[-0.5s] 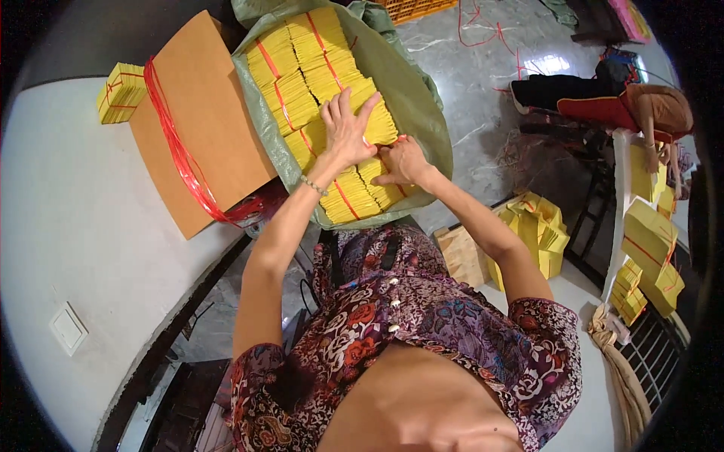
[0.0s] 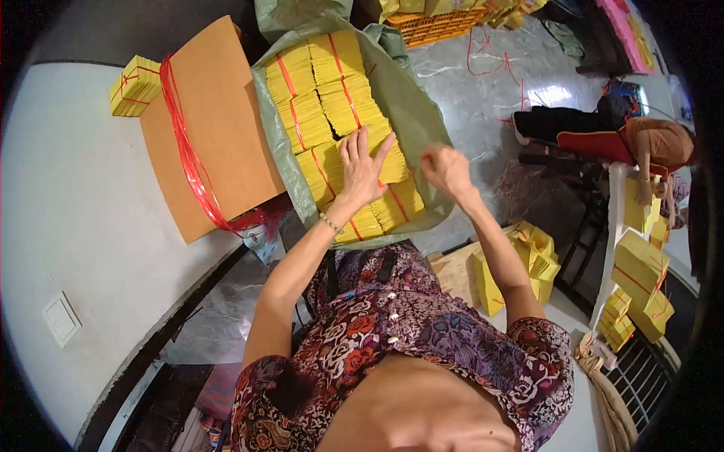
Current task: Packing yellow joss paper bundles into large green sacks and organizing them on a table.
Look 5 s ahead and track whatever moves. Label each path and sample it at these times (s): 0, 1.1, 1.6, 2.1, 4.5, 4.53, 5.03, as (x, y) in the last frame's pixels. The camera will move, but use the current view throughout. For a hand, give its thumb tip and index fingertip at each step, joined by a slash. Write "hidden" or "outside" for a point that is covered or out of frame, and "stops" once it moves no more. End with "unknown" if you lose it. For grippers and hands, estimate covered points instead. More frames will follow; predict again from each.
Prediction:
green woven sack of joss paper: (348, 133) (348, 133) (348, 133) (348, 133) (363, 136) stops
yellow joss paper bundle with red tie: (376, 157) (386, 160) stops
left hand: (386, 184)/(395, 133) (410, 172)/(383, 140) (407, 172)/(379, 140) (400, 168)/(378, 139) (303, 136)/(264, 130) (300, 137)/(265, 132) (286, 145)/(296, 139)
right hand: (423, 165)/(422, 156) (377, 123)/(350, 97) (377, 125)/(349, 97) (371, 124)/(354, 93) (426, 102)/(443, 97) (425, 101)/(441, 101) (442, 97)/(433, 93)

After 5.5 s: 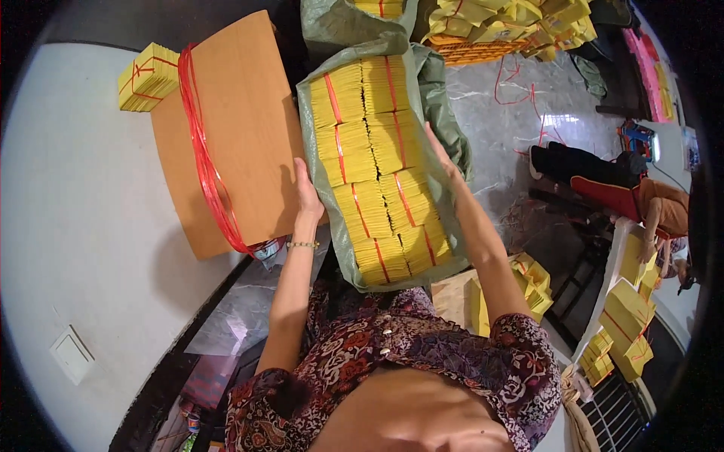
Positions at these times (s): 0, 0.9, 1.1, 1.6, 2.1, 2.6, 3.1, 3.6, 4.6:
green woven sack of joss paper: (380, 169) (382, 173) (381, 177) (373, 173) (357, 164) (365, 157) (359, 158) (376, 159) (378, 157)
left hand: (296, 160)/(322, 151) (279, 111)/(295, 104) (294, 119)/(307, 112) (340, 245)/(332, 230) (335, 221)/(341, 212) (347, 222)/(331, 206) (320, 213)/(317, 211) (312, 130)/(282, 129) (319, 70)/(314, 73)
right hand: (426, 124)/(418, 126) (412, 73)/(400, 76) (436, 94)/(422, 95) (463, 207)/(452, 199) (443, 212)/(432, 205) (445, 187)/(434, 180) (425, 186)/(433, 187) (428, 123)/(450, 114) (420, 58)/(427, 53)

